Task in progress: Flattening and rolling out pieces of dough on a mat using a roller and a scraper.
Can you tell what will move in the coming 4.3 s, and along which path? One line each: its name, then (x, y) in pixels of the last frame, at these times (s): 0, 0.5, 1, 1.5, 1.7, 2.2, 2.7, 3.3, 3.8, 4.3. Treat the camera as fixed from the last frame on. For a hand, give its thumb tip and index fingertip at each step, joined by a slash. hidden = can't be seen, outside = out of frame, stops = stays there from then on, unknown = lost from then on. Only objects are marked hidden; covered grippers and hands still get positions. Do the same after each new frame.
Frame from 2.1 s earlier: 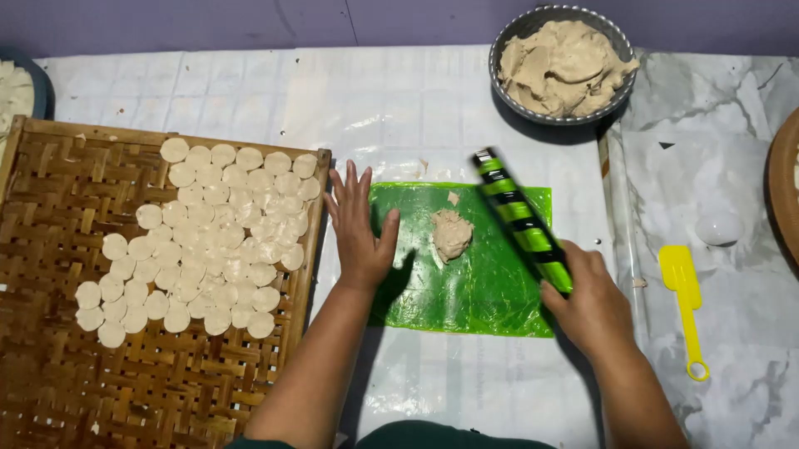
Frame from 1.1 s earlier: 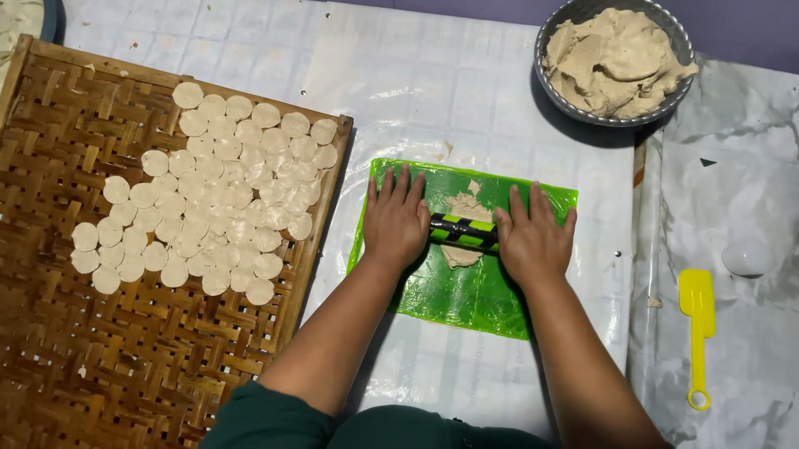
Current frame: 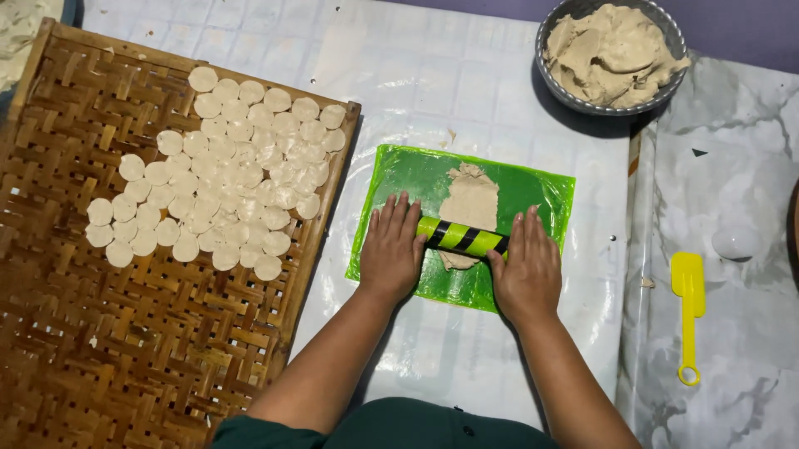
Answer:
green and black striped rolling pin: (459, 238) (473, 194) (474, 200) (453, 235) (486, 202) (545, 200) (453, 235) (470, 209) (457, 241) (463, 232)
piece of beige dough: (468, 215) (465, 207) (469, 215) (468, 211) (467, 218) (476, 207) (462, 198) (468, 209) stops
left hand: (423, 235)/(416, 201) (434, 153)/(427, 125) (434, 164)/(429, 128) (425, 246)/(416, 204) (446, 280)/(449, 243) (459, 213)/(463, 184) (420, 217)/(417, 197) (431, 167)/(426, 132) (424, 229)/(422, 202) (429, 203)/(425, 176)
right hand: (491, 249)/(522, 211) (500, 160)/(515, 132) (506, 161)/(516, 136) (481, 260)/(509, 212) (511, 258)/(535, 222) (565, 261)/(598, 228) (481, 257)/(500, 214) (494, 176)/(511, 148) (488, 238)/(513, 203) (490, 217)/(519, 183)

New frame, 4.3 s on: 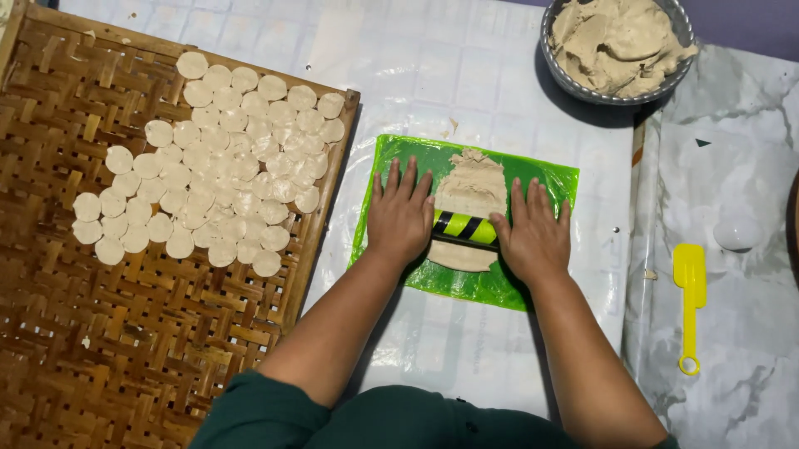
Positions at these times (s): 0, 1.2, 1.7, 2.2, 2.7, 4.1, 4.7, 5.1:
green and black striped rolling pin: (466, 228) (472, 239) (464, 271) (455, 306) (471, 213) (462, 191) (462, 190) (462, 224)
piece of beige dough: (468, 208) (471, 213) (471, 223) (467, 233) (461, 231) (458, 220) (459, 218) (462, 210)
left hand: (431, 199)/(427, 171) (436, 185)/(416, 143) (431, 239)/(425, 206) (396, 307)/(416, 279) (426, 214)/(435, 181) (432, 172)/(425, 139) (435, 182)/(428, 146) (408, 222)/(424, 197)
right hand: (493, 213)/(523, 178) (514, 183)/(536, 154) (506, 248)/(514, 218) (491, 330)/(500, 284) (509, 239)/(514, 206) (485, 191)/(521, 154) (483, 195)/(514, 156) (505, 252)/(502, 211)

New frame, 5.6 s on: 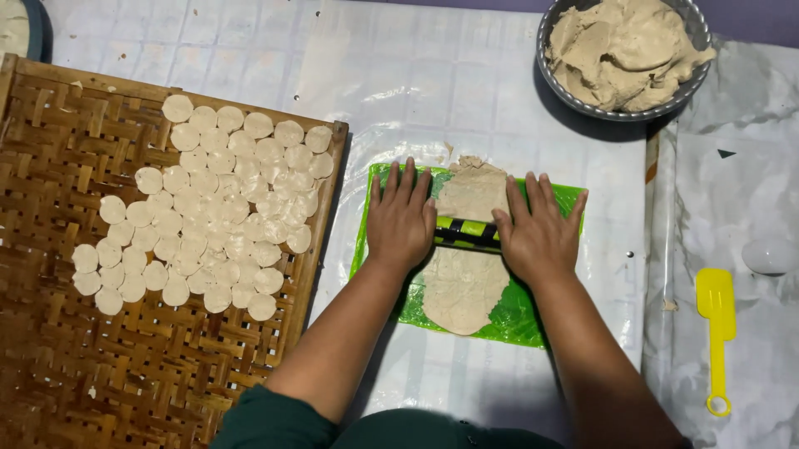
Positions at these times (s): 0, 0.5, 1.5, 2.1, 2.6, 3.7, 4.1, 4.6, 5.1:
green and black striped rolling pin: (468, 233) (470, 223) (480, 167) (464, 204) (473, 161) (473, 185) (460, 224) (457, 283) (466, 214)
piece of beige dough: (467, 252) (467, 250) (469, 243) (463, 243) (470, 232) (468, 242) stops
left hand: (431, 201)/(425, 169) (429, 203)/(428, 168) (436, 116)/(429, 88) (430, 184)/(421, 156) (440, 112)/(425, 79) (441, 128)/(425, 97) (430, 223)/(416, 184) (422, 283)/(410, 241) (434, 150)/(411, 114)
right hand: (499, 209)/(516, 176) (501, 235)/(519, 205) (519, 195)/(520, 161) (488, 200)/(516, 165) (496, 145)/(521, 144) (497, 150)/(519, 114) (498, 250)/(498, 209) (485, 309)/(501, 268) (497, 161)/(523, 129)

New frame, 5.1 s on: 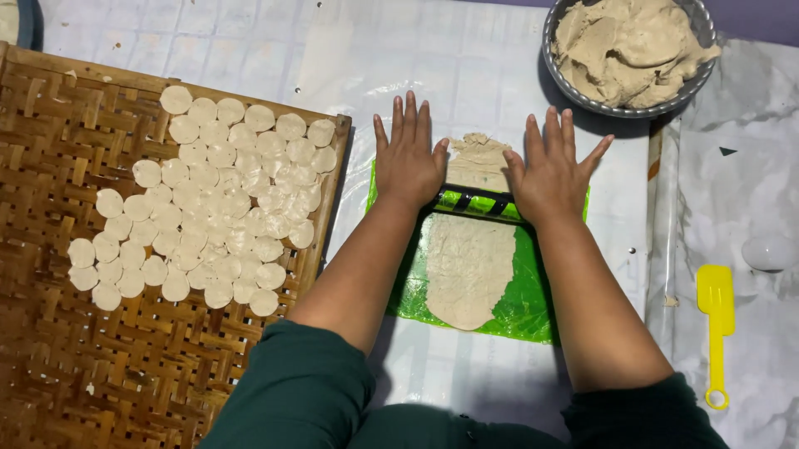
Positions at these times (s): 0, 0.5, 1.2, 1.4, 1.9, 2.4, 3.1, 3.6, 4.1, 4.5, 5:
green and black striped rolling pin: (476, 205) (465, 247) (466, 209) (457, 242) (472, 289) (463, 330) (447, 238) (441, 205) (434, 215) stops
yellow plastic scraper: (717, 323) (717, 323) (717, 323) (717, 323) (717, 323) (717, 323) (709, 322) (535, 339) (488, 335) (529, 324) (486, 332)
left hand: (444, 139)/(422, 102) (426, 248)/(412, 206) (436, 183)/(422, 148) (422, 252)/(422, 221) (446, 235)/(430, 200) (436, 311)/(429, 272) (393, 258)/(387, 230) (394, 238)/(379, 199) (421, 320)/(418, 307) (472, 357)/(473, 336) (418, 255)/(419, 240)
right hand: (508, 151)/(535, 119) (480, 278)/(516, 232) (491, 197)/(513, 157) (492, 265)/(499, 222) (511, 246)/(527, 211) (492, 317)/(510, 279) (702, 341)/(718, 326) (534, 346)/(537, 336) (489, 338)/(487, 332) (531, 330)/(532, 324) (465, 350)/(489, 326)

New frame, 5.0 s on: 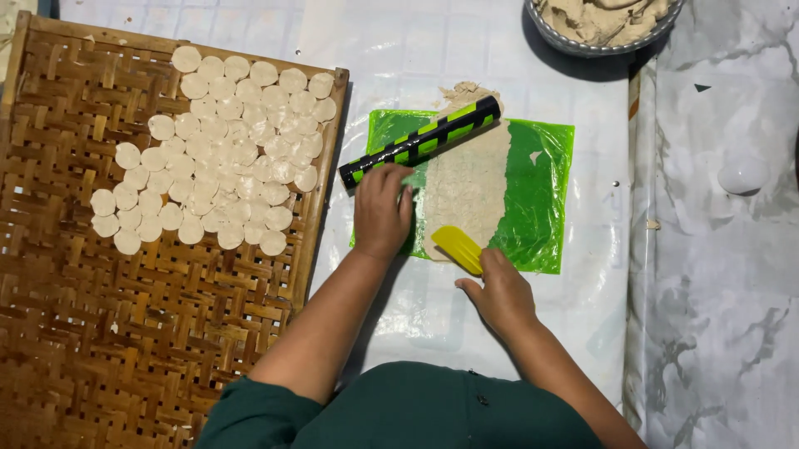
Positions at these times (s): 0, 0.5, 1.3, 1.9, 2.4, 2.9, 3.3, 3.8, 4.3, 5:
green and black striped rolling pin: (421, 143) (431, 138) (395, 140) (422, 184) (449, 208) (446, 209) (449, 209) (447, 211) (420, 177) (428, 177)
yellow plastic scraper: (478, 264) (518, 225) (522, 185) (515, 119) (486, 109) (497, 108) (480, 103) (498, 113) (555, 165) (505, 208)
left hand: (410, 190)/(410, 174) (397, 175)/(387, 141) (393, 201)/(371, 184) (404, 232)/(381, 207) (413, 247)/(408, 210) (414, 248)/(409, 211) (415, 249)/(411, 212) (415, 249)/(409, 212) (403, 231)/(388, 198) (411, 228)/(391, 201)
right hand: (459, 283)/(481, 259) (495, 238)/(501, 241) (492, 199)/(503, 186) (516, 125)/(522, 119) (484, 114)/(486, 111) (500, 116)/(499, 114) (481, 106)/(481, 107) (495, 109)/(503, 113) (560, 155)/(566, 176) (524, 249)/(516, 206)

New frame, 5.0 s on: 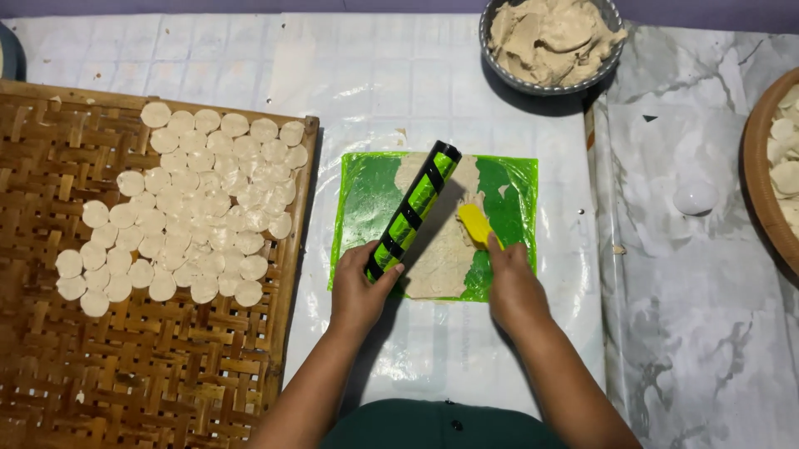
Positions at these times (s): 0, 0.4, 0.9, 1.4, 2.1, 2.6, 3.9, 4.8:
green and black striped rolling pin: (411, 216) (463, 263) (459, 233) (468, 198) (466, 228) (466, 249) (469, 159) (463, 163)
yellow plastic scraper: (487, 238) (695, 292) (718, 305) stops
left hand: (399, 266)/(377, 240) (418, 288)/(413, 251) (436, 253)/(438, 216) (441, 149)/(430, 117) (430, 212)/(427, 180) (427, 211)/(422, 177) (428, 176)/(436, 144) (424, 126)/(417, 99)
right hand: (509, 276)/(497, 235) (665, 304)/(700, 302) (502, 253)/(503, 215) (495, 151)/(513, 124) (503, 205)/(525, 185) (503, 216)/(510, 189) (509, 178)/(506, 148) (492, 124)/(511, 107)

